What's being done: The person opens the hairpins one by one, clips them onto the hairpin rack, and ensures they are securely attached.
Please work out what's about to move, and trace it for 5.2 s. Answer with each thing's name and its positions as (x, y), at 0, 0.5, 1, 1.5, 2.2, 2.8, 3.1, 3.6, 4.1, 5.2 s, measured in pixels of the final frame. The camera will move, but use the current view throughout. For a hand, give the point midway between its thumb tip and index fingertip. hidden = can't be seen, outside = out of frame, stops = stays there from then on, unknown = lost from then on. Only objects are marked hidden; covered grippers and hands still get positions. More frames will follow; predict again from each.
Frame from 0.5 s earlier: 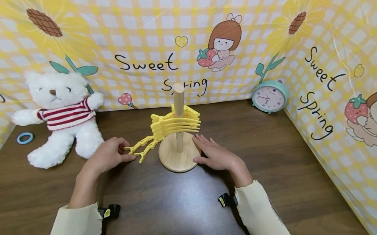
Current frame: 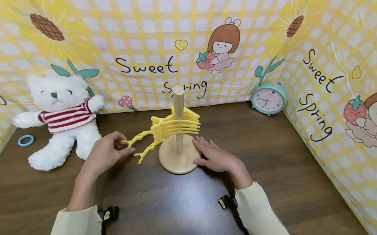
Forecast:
yellow plastic hair clip: (140, 136) (137, 125) (133, 112) (135, 106) (146, 110) (162, 111) (165, 112) (170, 115) stops
left hand: (126, 145) (120, 129) (111, 117) (111, 112) (120, 112) (139, 120) (145, 121) (152, 120) (153, 118) (148, 120)

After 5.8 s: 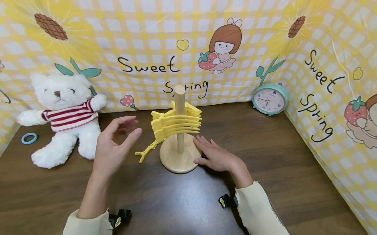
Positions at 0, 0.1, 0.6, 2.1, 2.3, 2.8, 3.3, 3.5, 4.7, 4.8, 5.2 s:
yellow plastic hair clip: (151, 146) (151, 146) (151, 146) (151, 144) (150, 141) (147, 131) (139, 115) (134, 112) (139, 91) (149, 98) (154, 103)
left hand: (134, 125) (133, 127) (138, 137) (138, 152) (138, 148) (130, 130) (115, 116) (112, 115) (124, 110) (129, 112) (130, 113)

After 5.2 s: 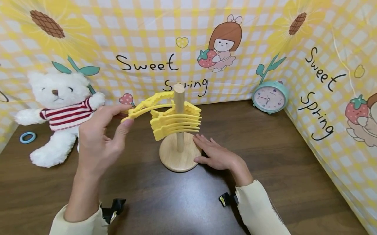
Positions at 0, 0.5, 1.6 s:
yellow plastic hair clip: (152, 102) (167, 105) (176, 108)
left hand: (128, 112) (143, 112) (156, 113)

